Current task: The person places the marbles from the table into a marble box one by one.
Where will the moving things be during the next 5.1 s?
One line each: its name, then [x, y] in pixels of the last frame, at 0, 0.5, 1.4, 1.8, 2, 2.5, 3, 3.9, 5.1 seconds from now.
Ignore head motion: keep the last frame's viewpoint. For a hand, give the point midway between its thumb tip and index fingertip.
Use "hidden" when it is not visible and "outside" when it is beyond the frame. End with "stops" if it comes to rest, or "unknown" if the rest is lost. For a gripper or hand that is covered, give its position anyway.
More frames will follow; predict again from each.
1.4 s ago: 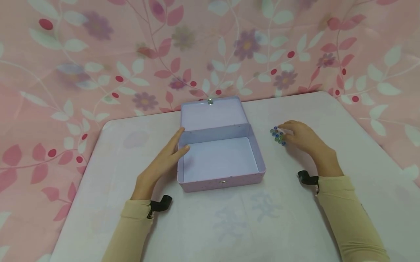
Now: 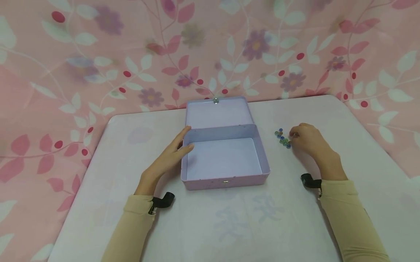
blue glass marble: [293, 136] [291, 126] [248, 141] [236, 158] [238, 161] [239, 162] [211, 158] stops
right hand: [292, 137] [290, 127] [247, 144] [235, 161] [235, 164] [236, 165] [240, 155] [274, 129] [290, 137]

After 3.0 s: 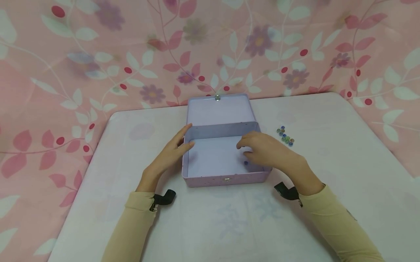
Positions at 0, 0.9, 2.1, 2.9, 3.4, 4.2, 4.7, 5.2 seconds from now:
amber glass marble: [292, 140] hidden [292, 137] [284, 124] [261, 131] [241, 151] [240, 157] [241, 157]
right hand: [241, 153] [276, 127] [292, 135] [281, 124] [260, 133] [240, 155] [239, 160] [239, 159]

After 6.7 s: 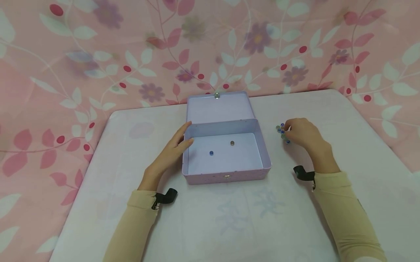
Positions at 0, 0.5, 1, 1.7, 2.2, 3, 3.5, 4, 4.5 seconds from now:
green glass marble: [283, 136] [286, 132] [287, 126] [267, 127] [249, 141] [241, 150] [216, 143] stops
right hand: [286, 131] [286, 133] [284, 127] [266, 129] [246, 144] [240, 154] [243, 148] [257, 135] [283, 123]

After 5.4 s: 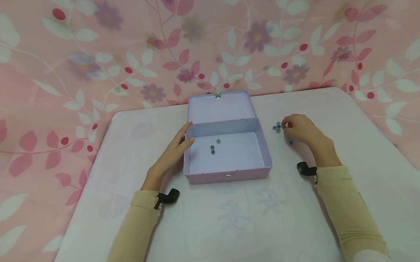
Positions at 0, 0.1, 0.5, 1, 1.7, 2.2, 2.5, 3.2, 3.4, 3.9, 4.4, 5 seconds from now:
orange glass marble: [284, 127] [285, 127] [286, 127] [281, 122] [266, 125] [259, 126] [249, 136] [244, 147] stops
right hand: [284, 126] [284, 127] [284, 128] [279, 124] [265, 126] [258, 129] [247, 139] [242, 149] [245, 144] [270, 129] [284, 134] [287, 137]

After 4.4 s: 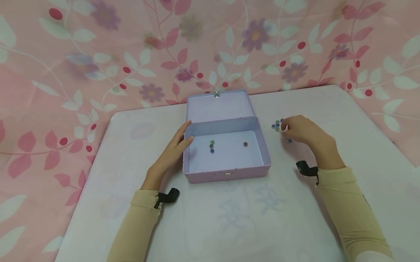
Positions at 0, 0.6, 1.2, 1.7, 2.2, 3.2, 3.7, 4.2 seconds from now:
teal glass marble: hidden [287, 133] [285, 131] [283, 129] [266, 128] [246, 146] [224, 146] [224, 146]
right hand: [282, 132] [286, 135] [284, 134] [281, 131] [265, 131] [245, 149] [243, 153] [241, 150]

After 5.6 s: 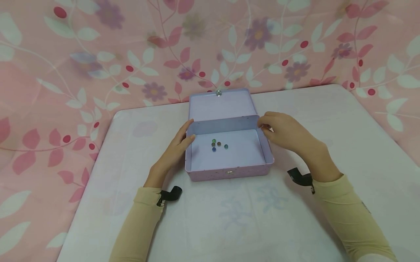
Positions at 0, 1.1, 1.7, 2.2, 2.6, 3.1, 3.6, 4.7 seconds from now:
green glass marble: hidden [280, 127] [281, 127] [281, 126] [285, 126] [283, 125] [277, 121] [258, 130]
right hand: [261, 130] [279, 129] [280, 128] [281, 126] [283, 128] [281, 126] [275, 122] [255, 133]

